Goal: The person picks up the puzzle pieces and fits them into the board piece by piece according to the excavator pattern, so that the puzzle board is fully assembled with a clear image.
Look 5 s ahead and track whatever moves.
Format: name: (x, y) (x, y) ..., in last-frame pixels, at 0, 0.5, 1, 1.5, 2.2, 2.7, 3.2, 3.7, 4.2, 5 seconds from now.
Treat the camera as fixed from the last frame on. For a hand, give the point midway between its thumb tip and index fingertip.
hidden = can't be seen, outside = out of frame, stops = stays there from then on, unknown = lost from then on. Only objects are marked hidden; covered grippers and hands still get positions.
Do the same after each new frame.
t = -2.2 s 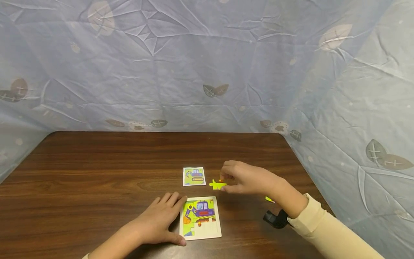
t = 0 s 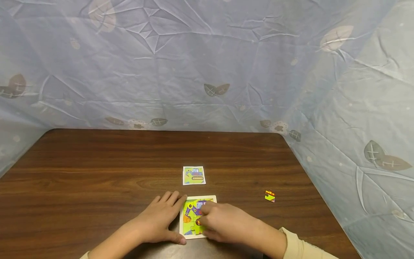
green corner puzzle piece with red and yellow track: (270, 196) (270, 196) (270, 196) (270, 196) (270, 196) (270, 195) (270, 195) (270, 195) (274, 188) (280, 174)
right hand: (203, 229) (201, 228) (202, 229) (202, 233) (237, 205) (269, 196) (268, 197) (269, 196) (273, 190) (280, 177)

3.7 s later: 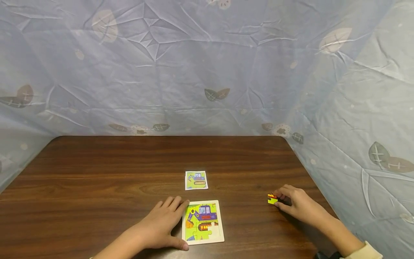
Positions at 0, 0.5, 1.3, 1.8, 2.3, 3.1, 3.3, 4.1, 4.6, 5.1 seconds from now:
green corner puzzle piece with red and yellow track: (273, 199) (276, 192) (282, 177) (266, 190) (241, 207) (218, 234) (215, 232) stops
right hand: (272, 200) (276, 193) (282, 181) (265, 192) (242, 210) (217, 235) (215, 235) (214, 235) (213, 237) (216, 231)

